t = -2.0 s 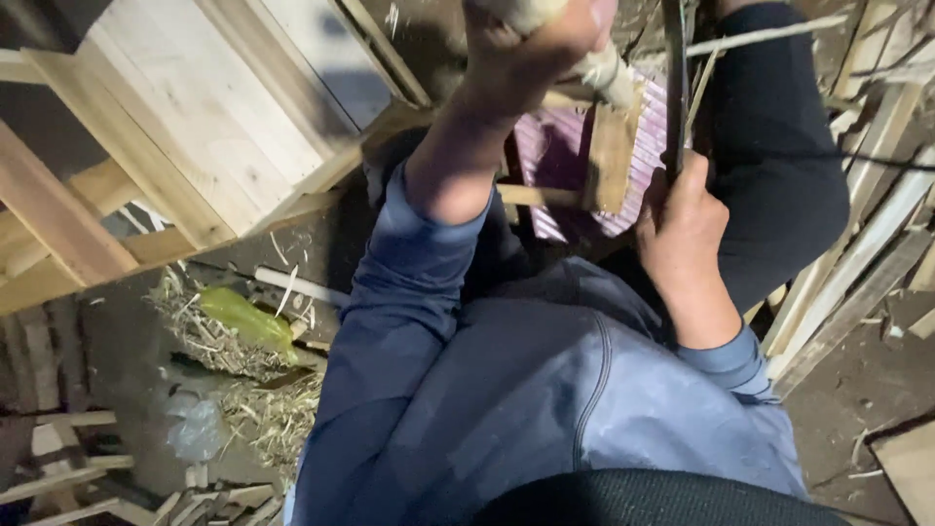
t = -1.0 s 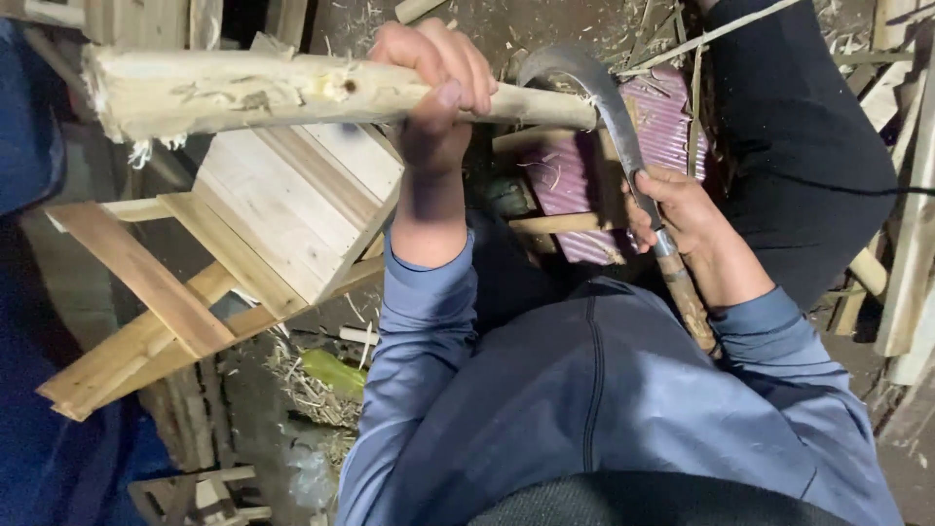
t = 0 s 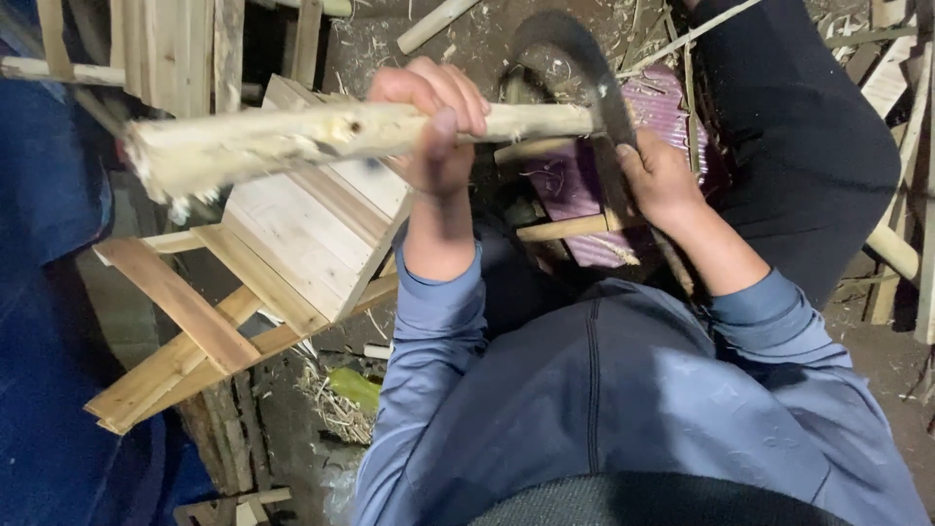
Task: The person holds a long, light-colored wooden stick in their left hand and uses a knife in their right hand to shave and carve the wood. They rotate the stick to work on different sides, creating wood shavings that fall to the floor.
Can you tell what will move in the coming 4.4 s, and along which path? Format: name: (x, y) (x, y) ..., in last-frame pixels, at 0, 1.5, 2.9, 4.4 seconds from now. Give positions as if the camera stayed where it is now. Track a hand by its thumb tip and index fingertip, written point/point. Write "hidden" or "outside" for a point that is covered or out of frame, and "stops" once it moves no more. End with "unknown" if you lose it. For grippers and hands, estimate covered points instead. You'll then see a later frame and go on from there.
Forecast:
long light-colored wooden stick: (365, 130) (372, 115) (402, 137) (403, 108)
curved sickle knife with wooden handle: (618, 124) (607, 161) (620, 157) (614, 128)
left hand: (450, 115)/(436, 115) (422, 99)/(409, 99) (391, 126)/(391, 115) (370, 81)/(368, 88)
right hand: (617, 153)/(623, 163) (611, 179)/(632, 159) (626, 166)/(634, 177) (631, 163)/(634, 143)

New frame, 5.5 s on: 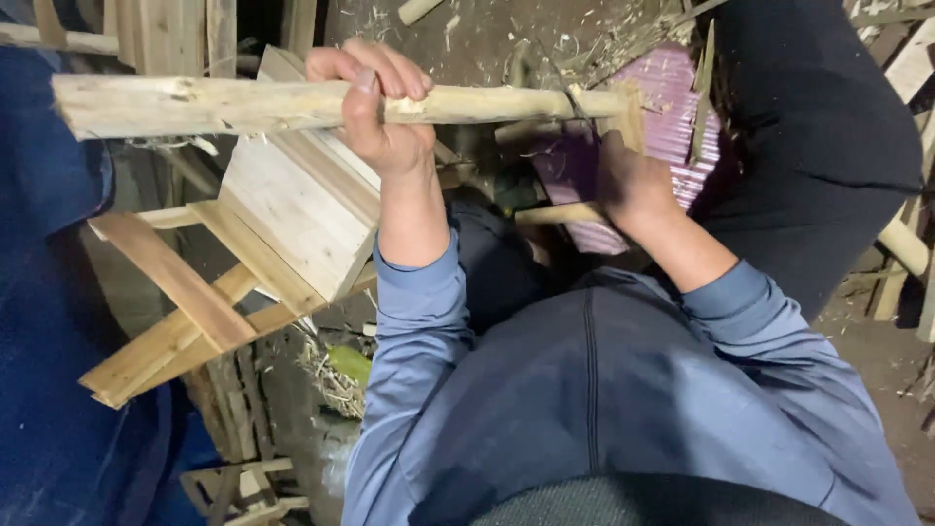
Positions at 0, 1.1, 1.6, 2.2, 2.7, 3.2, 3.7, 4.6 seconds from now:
long light-colored wooden stick: (333, 104) (333, 102) (337, 100) (363, 100) (335, 101) (344, 109) (333, 105) (338, 111)
curved sickle knife with wooden handle: (584, 120) (591, 117) (601, 115) (616, 119) (637, 112) (570, 119) (561, 113) (594, 114)
left hand: (364, 69)/(363, 76) (367, 74)/(364, 80) (372, 80)/(364, 84) (371, 74)/(363, 79) (379, 83)/(382, 84) (376, 68)/(383, 81) (367, 63)/(375, 82) (365, 65)/(372, 88)
right hand: (613, 175)/(614, 156) (616, 173)/(620, 153) (618, 169)/(625, 147) (609, 143)/(633, 138) (644, 141)/(650, 137) (594, 163)/(595, 140) (590, 158)/(600, 127) (610, 151)/(614, 132)

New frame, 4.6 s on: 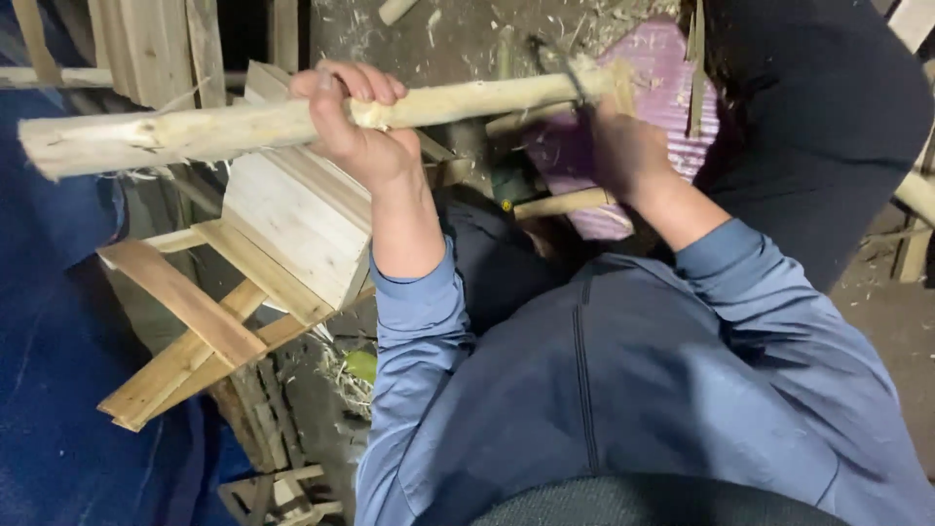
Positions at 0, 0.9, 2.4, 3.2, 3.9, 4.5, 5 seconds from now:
long light-colored wooden stick: (304, 121) (332, 97) (331, 96) (330, 106) (299, 100) (302, 112) (308, 104)
curved sickle knife with wooden handle: (580, 95) (594, 91) (613, 89) (609, 96) (590, 94) (544, 107) (564, 97)
left hand: (326, 71)/(337, 93) (318, 65)/(327, 81) (298, 53)/(318, 77) (295, 51)/(314, 87) (319, 63)/(330, 79) (335, 81)/(344, 92) (337, 78)/(348, 90)
right hand: (600, 132)/(602, 111) (601, 129)/(609, 113) (623, 136)/(626, 111) (613, 134)/(620, 110) (596, 125)/(614, 119) (563, 162)/(578, 146) (593, 151)/(593, 116)

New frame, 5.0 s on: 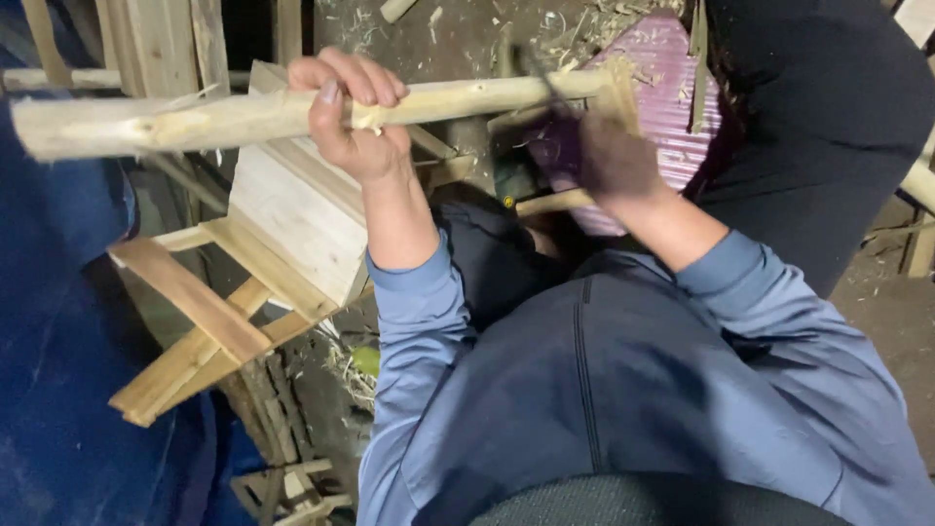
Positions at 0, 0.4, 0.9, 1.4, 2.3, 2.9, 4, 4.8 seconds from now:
long light-colored wooden stick: (304, 114) (303, 126) (308, 124) (295, 113) (296, 158) (291, 156) (301, 159) (296, 163)
curved sickle knife with wooden handle: (560, 102) (555, 120) (610, 95) (610, 95) (539, 118) (549, 118) (607, 103) (535, 122)
left hand: (331, 89)/(343, 100) (330, 94)/(339, 105) (333, 98)/(344, 108) (317, 100)/(319, 89) (324, 126)/(328, 133) (322, 125)/(328, 134) (325, 127)/(329, 132) (320, 140)/(330, 149)
right hand: (589, 155)/(588, 120) (589, 156)/(592, 139) (620, 140)/(617, 118) (616, 140)/(630, 125) (580, 166)/(545, 145) (599, 165)/(587, 145) (633, 148)/(626, 108) (571, 168)/(560, 137)

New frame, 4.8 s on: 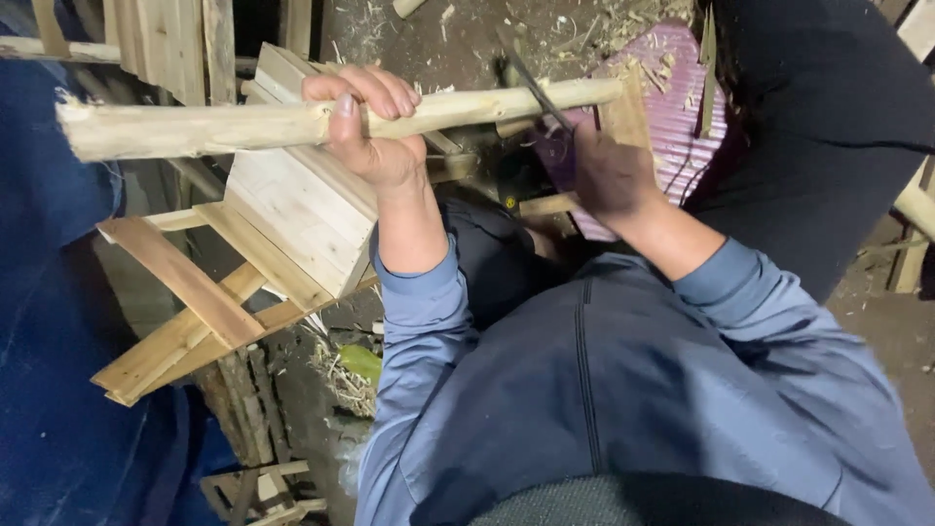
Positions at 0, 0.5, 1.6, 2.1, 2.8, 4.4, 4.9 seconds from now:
long light-colored wooden stick: (324, 123) (333, 120) (339, 131) (334, 135) (299, 135) (409, 69) (418, 79)
curved sickle knife with wooden handle: (554, 113) (541, 117) (606, 100) (603, 106) (585, 100) (627, 74) (627, 76)
left hand: (352, 100)/(360, 112) (363, 106)/(365, 120) (361, 107)/(365, 118) (360, 116)/(361, 121) (354, 111)/(351, 116) (460, 44)/(446, 71) unknown
right hand: (587, 160)/(577, 130) (584, 178)/(580, 148) (615, 149)/(614, 120) (620, 143)/(623, 117) (604, 161)/(615, 123) (619, 94)/(613, 93) (603, 86)/(612, 84)

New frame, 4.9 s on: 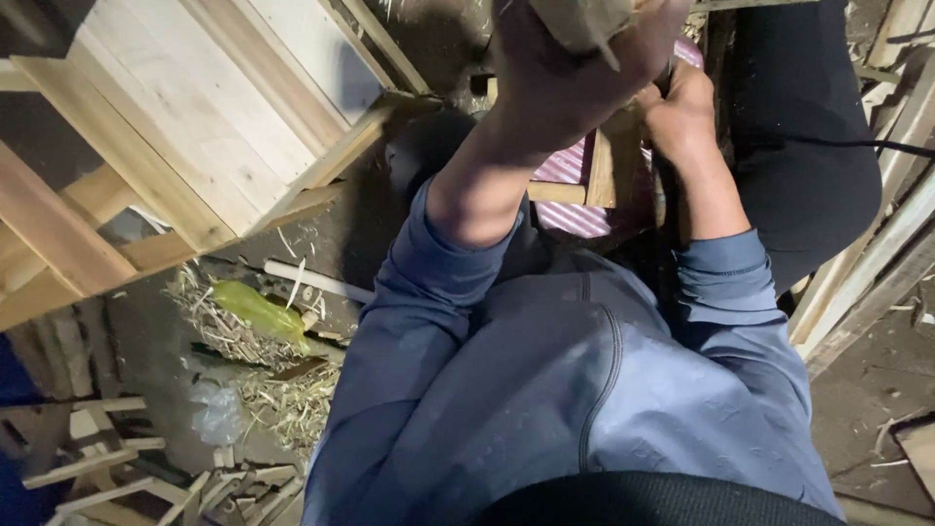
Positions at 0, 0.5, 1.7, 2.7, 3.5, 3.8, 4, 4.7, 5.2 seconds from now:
long light-colored wooden stick: (567, 31) (551, 41) (491, 19) (454, 12) (449, 1) outside (463, 4) (451, 13) (467, 7)
curved sickle knife with wooden handle: (665, 80) (731, 57) (644, 118) (646, 125) (647, 136) (649, 136) (643, 141) (644, 145) (650, 134)
right hand: (638, 82)/(646, 82) (706, 70)/(719, 74) (646, 121)/(637, 78) (641, 126)/(639, 83) (644, 133)/(634, 75) (644, 133)/(637, 75) (635, 134)/(634, 81) (634, 126)/(633, 80) (642, 104)/(639, 75)

